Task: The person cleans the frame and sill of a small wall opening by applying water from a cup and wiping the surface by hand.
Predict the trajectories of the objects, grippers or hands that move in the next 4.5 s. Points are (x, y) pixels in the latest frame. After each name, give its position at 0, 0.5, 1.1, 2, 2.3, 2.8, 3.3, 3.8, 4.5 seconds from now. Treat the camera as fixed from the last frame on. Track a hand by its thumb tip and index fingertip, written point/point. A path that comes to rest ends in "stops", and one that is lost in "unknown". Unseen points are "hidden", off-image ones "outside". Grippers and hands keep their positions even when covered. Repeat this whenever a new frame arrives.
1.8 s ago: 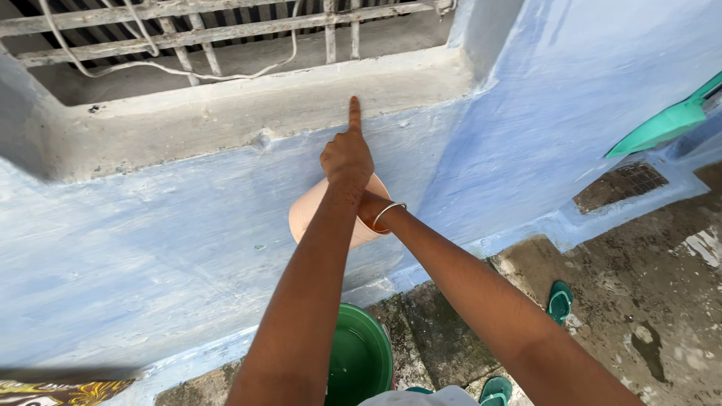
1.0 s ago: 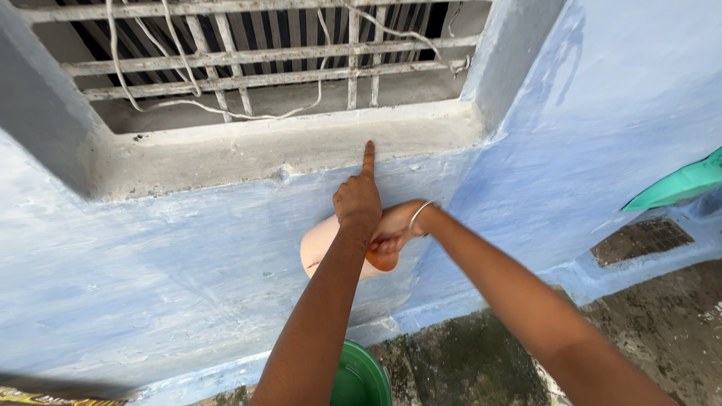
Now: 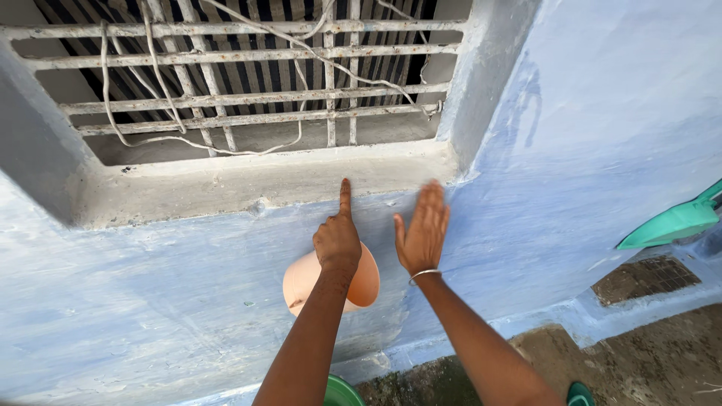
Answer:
peach plastic mug: (331, 280) (332, 310) (360, 294) (349, 306) (352, 304) (310, 305) (283, 334) (162, 376) (160, 374)
left hand: (343, 238)/(339, 180) (334, 280)/(329, 226) (364, 274)/(376, 259) (344, 283)/(351, 271) (348, 283)/(355, 269) (314, 284)/(321, 271) (270, 315)/(279, 299) (142, 357)/(146, 340) (133, 354)/(148, 331)
right hand: (398, 214)/(431, 189) (400, 239)/(391, 250) (367, 291)/(352, 290) (423, 188)/(412, 195) (456, 200)/(461, 212) (326, 296)/(326, 304) (286, 337)/(294, 343) (189, 239)/(194, 245) (205, 379)/(204, 375)

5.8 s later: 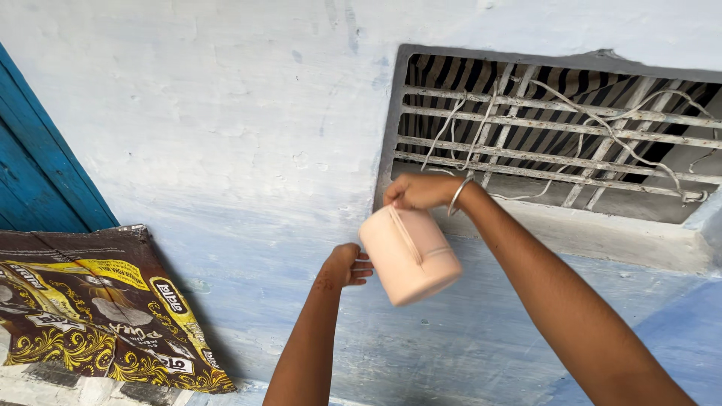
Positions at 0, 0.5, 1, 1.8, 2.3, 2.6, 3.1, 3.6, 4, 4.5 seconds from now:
peach plastic mug: (410, 254) (438, 307) (371, 289) (368, 296) (384, 353) (388, 314) (399, 364) (442, 334) (496, 350) (553, 370)
left hand: (358, 251)/(367, 258) (355, 273)/(365, 277) (325, 268)/(337, 276) (318, 280)/(337, 297) (311, 308)/(323, 323) (306, 300)/(320, 315) (322, 313)/(331, 327) (354, 302)/(362, 314) (397, 314)/(398, 321) (433, 316)/(435, 322)
right hand: (395, 211)/(394, 219) (424, 268)/(426, 274) (372, 252)/(373, 260) (367, 262)/(365, 270) (379, 311)/(371, 319) (378, 275)/(374, 281) (394, 326)/(387, 331) (443, 300)/(440, 309) (495, 306)/(488, 314) (548, 328)/(543, 337)

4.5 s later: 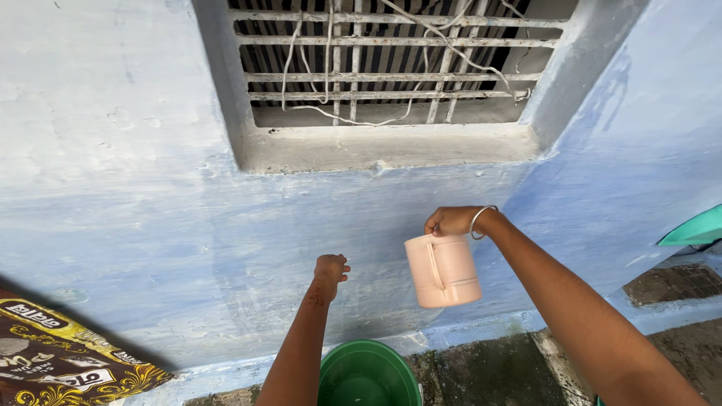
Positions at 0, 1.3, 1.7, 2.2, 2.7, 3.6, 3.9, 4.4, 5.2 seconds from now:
peach plastic mug: (442, 270) (404, 350) (402, 390) (379, 399) outside (361, 357) (368, 354) (427, 345) (406, 171)
left hand: (341, 256)/(345, 261) (330, 350)/(333, 347) (310, 403)/(311, 402) (343, 401)/(344, 399) (344, 398)/(348, 397) (359, 371)/(343, 347) (365, 368)/(363, 346) (404, 365)/(404, 343) (423, 171)/(398, 156)
right hand: (434, 236)/(431, 245) (413, 331)/(407, 334) (413, 381)/(409, 378) (386, 399)/(387, 394) (383, 389)/(379, 382) (378, 350)/(379, 351) (401, 339)/(384, 347) (407, 343)/(405, 344) (480, 147)/(495, 160)

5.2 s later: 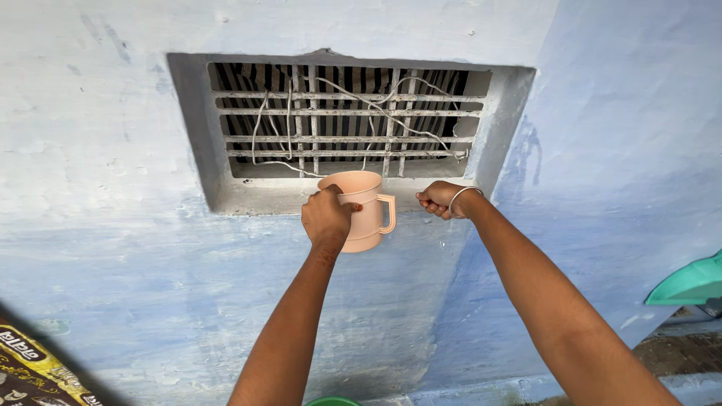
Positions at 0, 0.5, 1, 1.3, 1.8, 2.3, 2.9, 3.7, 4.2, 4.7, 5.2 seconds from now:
peach plastic mug: (353, 211) (363, 167) (338, 173) stops
left hand: (360, 209)/(341, 197) (365, 172)/(351, 160) (345, 178)/(326, 162) (384, 206)/(383, 174) (424, 273)/(417, 233) (420, 264)/(420, 236) (405, 258)/(422, 233) (396, 246)/(407, 205) (393, 245)/(404, 206) (401, 245)/(401, 208) (397, 167)/(402, 153)
right hand: (419, 193)/(429, 203) (412, 180)/(415, 193) (422, 220)/(427, 203) (424, 235)/(426, 206) (426, 251)/(429, 208) (415, 247)/(426, 210) (418, 251)/(427, 215) (453, 228)/(445, 202) (444, 236)/(437, 201) (463, 239)/(467, 203) (421, 207)/(430, 207)

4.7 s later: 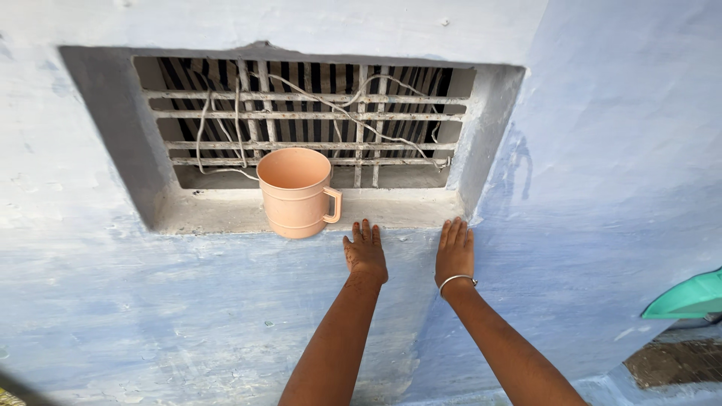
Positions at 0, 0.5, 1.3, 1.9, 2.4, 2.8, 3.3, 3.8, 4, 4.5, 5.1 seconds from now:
peach plastic mug: (296, 193) (296, 193) (332, 189) (316, 188) (323, 187) (329, 192) stops
left hand: (373, 268)/(374, 224) (361, 185)/(368, 167) (307, 183)/(295, 174) (305, 179)/(284, 182) (294, 196)/(311, 225) (322, 178)/(303, 208) (303, 187)/(297, 216) (308, 241)/(322, 243) (255, 220)/(256, 223) (211, 272)/(217, 229) (230, 266)/(229, 231)
right hand: (445, 261)/(450, 220) (396, 225)/(406, 225) (323, 198)/(325, 203) (329, 156)/(324, 158) (391, 147)/(397, 147) (437, 210)/(440, 208) (409, 202)/(413, 201) (308, 238)/(315, 239) (243, 205)/(240, 214) (242, 266)/(224, 217) (238, 263)/(220, 216)

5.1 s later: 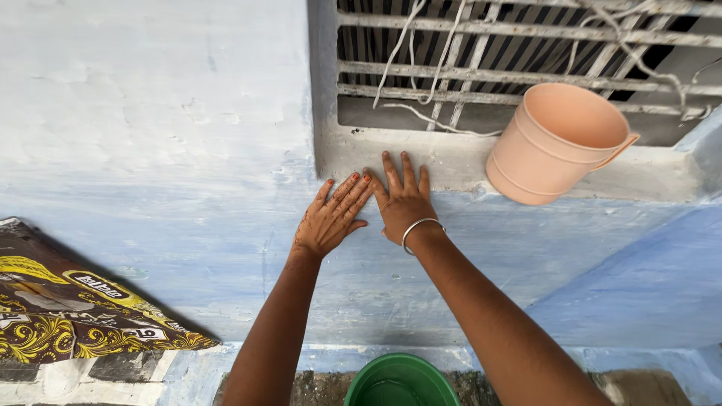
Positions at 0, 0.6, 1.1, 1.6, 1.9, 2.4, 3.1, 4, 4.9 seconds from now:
peach plastic mug: (555, 144) (555, 144) (555, 144) (555, 144) (555, 144) (555, 144) (554, 148) (433, 233) (402, 343)
left hand: (368, 225)/(372, 184) (357, 249)/(383, 234) (349, 251)/(380, 241) (358, 262)/(384, 245) (359, 271)/(361, 260) (373, 212)/(376, 212) (419, 184)/(411, 187) (387, 213)/(395, 220) (394, 333)/(384, 295)
right hand: (387, 225)/(368, 167) (394, 226)/(359, 167) (399, 229)/(359, 171) (400, 233)/(361, 174) (400, 228)/(360, 172) (432, 253)/(427, 250) (510, 157)/(528, 137) (426, 273)/(418, 259) (368, 335)/(371, 343)

